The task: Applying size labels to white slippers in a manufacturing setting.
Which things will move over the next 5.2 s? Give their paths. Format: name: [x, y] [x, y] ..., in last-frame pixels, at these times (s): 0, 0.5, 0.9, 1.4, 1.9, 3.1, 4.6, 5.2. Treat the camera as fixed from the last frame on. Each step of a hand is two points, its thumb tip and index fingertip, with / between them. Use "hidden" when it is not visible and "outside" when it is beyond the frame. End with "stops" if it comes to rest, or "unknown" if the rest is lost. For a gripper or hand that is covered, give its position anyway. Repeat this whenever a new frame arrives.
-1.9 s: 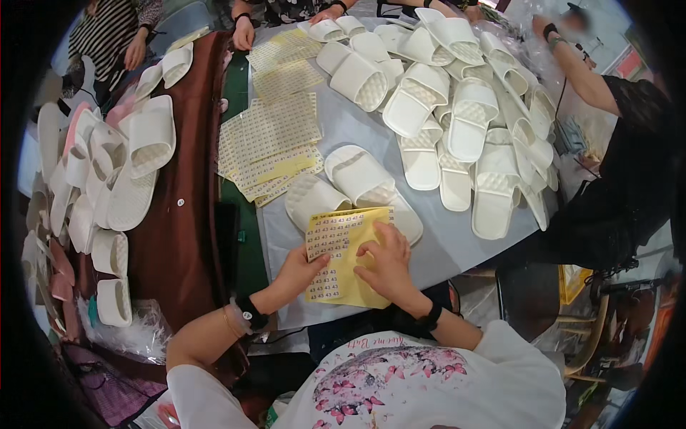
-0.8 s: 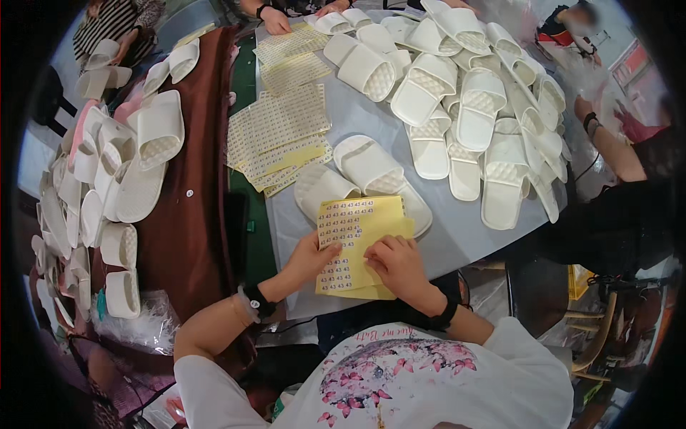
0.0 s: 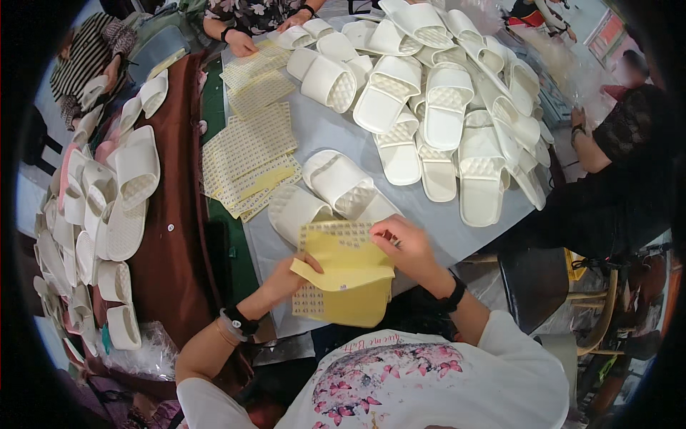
stack of yellow size label sheets: [343, 273] [345, 282] [345, 282] [345, 282] [345, 282] [254, 181] [272, 196] [302, 206]
white slipper: [299, 213] [299, 213] [299, 213] [299, 213] [299, 213] [299, 213] [489, 44] hidden
white slipper: [349, 190] [349, 190] [349, 190] [349, 190] [349, 190] [346, 197] [523, 38] hidden
left hand: [314, 274]/[318, 269] [323, 281]/[329, 278] [324, 281]/[331, 279] [324, 280]/[329, 278] [323, 280]/[330, 275] [235, 208]/[236, 192] [250, 214]/[255, 200] [277, 209]/[280, 201]
right hand: [379, 239]/[380, 232] [361, 256]/[359, 252] [357, 255]/[358, 252] [359, 255]/[356, 252] [359, 255]/[356, 248] [381, 215]/[378, 212] [492, 38]/[500, 34] [167, 160]/[160, 143]

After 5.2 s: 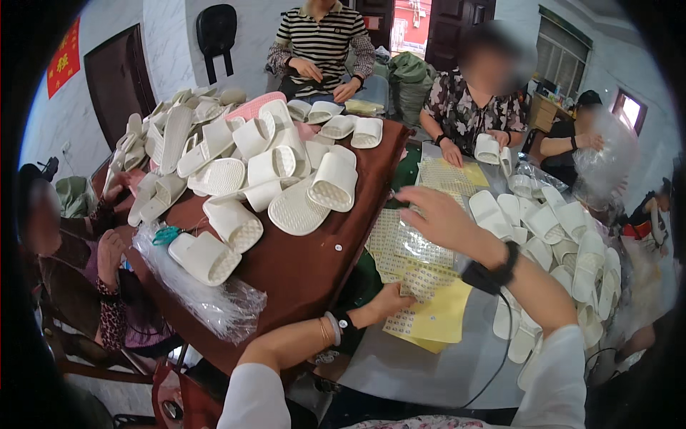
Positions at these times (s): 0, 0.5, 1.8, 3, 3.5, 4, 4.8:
stack of yellow size label sheets: [431, 308] [418, 311] [404, 258] [423, 280] [434, 325] [430, 337] [437, 335]
white slipper: [333, 178] [339, 182] [483, 399] [486, 334] stops
white slipper: [300, 207] [300, 207] [485, 347] [425, 374] stops
left hand: [414, 298]/[417, 294] [415, 294]/[416, 292] [383, 259]/[383, 250] [401, 279]/[406, 271] [417, 316]/[421, 308] [417, 327]/[420, 322] [418, 329]/[419, 324]
right hand: [405, 213]/[404, 196] [331, 196]/[341, 151] [481, 402]/[502, 362] [441, 355]/[441, 341] [463, 362]/[466, 358] [462, 360]/[466, 356] [467, 367]/[470, 365]

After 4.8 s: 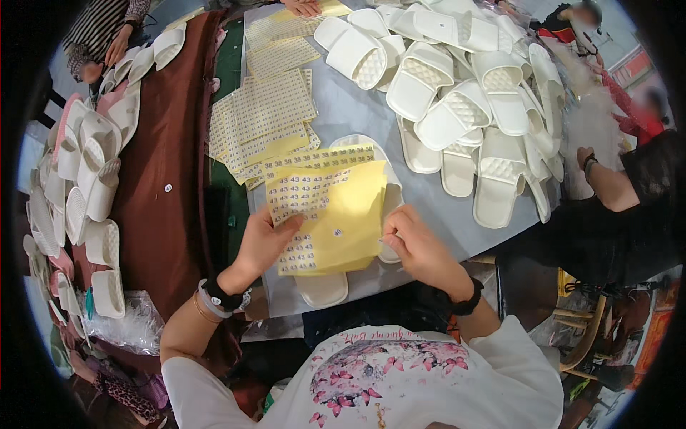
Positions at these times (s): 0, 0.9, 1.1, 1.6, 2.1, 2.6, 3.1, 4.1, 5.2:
stack of yellow size label sheets: [327, 214] [345, 228] [344, 228] [344, 226] [298, 174] [307, 178] [309, 182] [276, 154] [271, 151]
white slipper: [381, 188] [381, 188] [381, 188] [381, 188] [381, 188] [381, 188] [381, 188] [370, 195] [542, 62]
white slipper: [322, 287] [322, 287] [322, 287] [322, 287] [322, 287] [322, 287] [322, 287] [322, 287] [497, 52]
left hand: [300, 219]/[302, 210] [323, 236]/[325, 226] [323, 236]/[323, 229] [323, 237]/[324, 229] [264, 187]/[263, 178] [272, 187]/[274, 176] [277, 190]/[278, 178] [252, 174]/[254, 163] [247, 172]/[250, 159]
right hand: [389, 238]/[393, 233] [383, 229]/[384, 223] [370, 245]/[373, 239] [361, 249]/[366, 242] [419, 250]/[424, 250] [401, 232]/[404, 226] [396, 221]/[399, 211] [385, 236]/[380, 225] [515, 57]/[521, 56]

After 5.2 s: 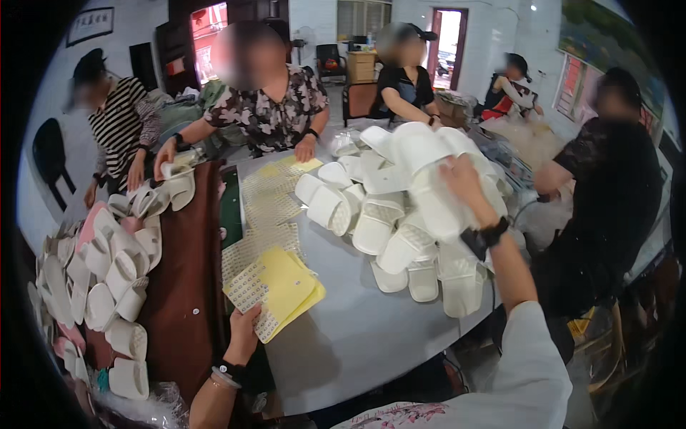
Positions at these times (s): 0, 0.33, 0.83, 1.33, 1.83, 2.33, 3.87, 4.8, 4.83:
stack of yellow size label sheets: [274, 290] [277, 293] [284, 297] [295, 311] [291, 299] [286, 290] [264, 288] stops
white slipper: [427, 177] [435, 162] stops
white slipper: hidden [123, 274] [123, 274] [123, 274] [129, 288] [173, 218] [374, 329] [338, 338] [339, 339]
white slipper: hidden [130, 301] [130, 301] [130, 301] [93, 311] [201, 265] [301, 325] stops
left hand: [258, 305]/[259, 295] [261, 305]/[260, 296] [269, 304]/[269, 297] [274, 298]/[273, 291] [273, 292]/[273, 284] [270, 297]/[270, 290] [250, 301]/[246, 292] stops
right hand: [441, 174]/[447, 169] [405, 223]/[404, 206] [274, 290]/[259, 272] [152, 283]/[142, 264] [135, 268]/[140, 264] [224, 195]/[216, 198] [365, 282]/[361, 280] [326, 295]/[328, 289] [325, 294]/[325, 292]

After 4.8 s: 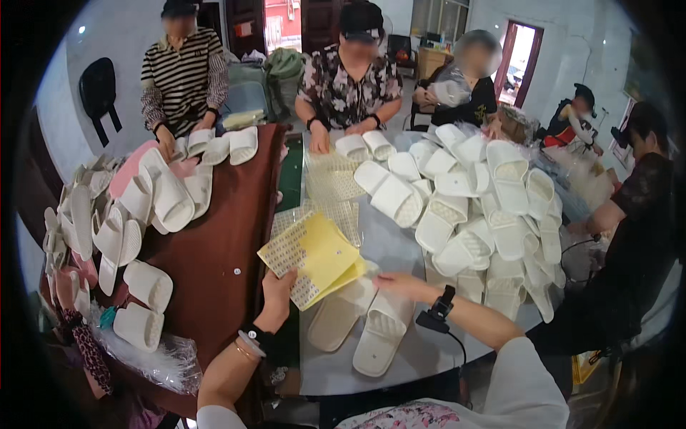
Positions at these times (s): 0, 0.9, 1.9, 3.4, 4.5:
stack of yellow size label sheets: [312, 258] [334, 274] [358, 302] [380, 346] [379, 344]
white slipper: [384, 329] [415, 294] stops
left hand: [295, 269]/[293, 260] [312, 280]/[313, 272] [337, 304]/[338, 299] [358, 351]/[357, 345] [352, 345]/[363, 311]
right hand: [374, 281]/[372, 278] [420, 333]/[419, 328] [421, 340]/[423, 336] [415, 331]/[416, 329] [412, 333]/[414, 318]

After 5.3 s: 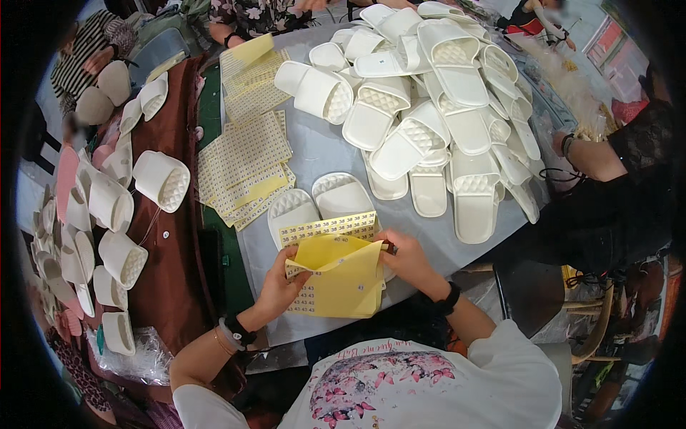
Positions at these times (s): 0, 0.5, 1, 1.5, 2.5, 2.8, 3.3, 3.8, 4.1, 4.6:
stack of yellow size label sheets: [333, 273] [331, 273] [309, 266] [331, 262] [268, 211] [308, 239] [337, 276] [347, 293] stops
nearly empty yellow label sheet: [334, 249] [392, 221] [367, 280] [336, 276] [273, 222] [310, 246] [338, 285] [347, 301] stops
left hand: [309, 275]/[303, 250] [310, 273]/[308, 252] [307, 269]/[307, 257] [312, 270]/[310, 253] [246, 227]/[246, 213] [281, 250]/[285, 237] [312, 279]/[316, 267] [325, 296]/[330, 283] stops
right hand: [378, 254]/[380, 245] [436, 210]/[438, 205] [407, 235]/[409, 231] [372, 246]/[375, 239] [404, 238]/[400, 230] [404, 239]/[400, 233] [357, 250]/[356, 244] [354, 270]/[353, 264] stops

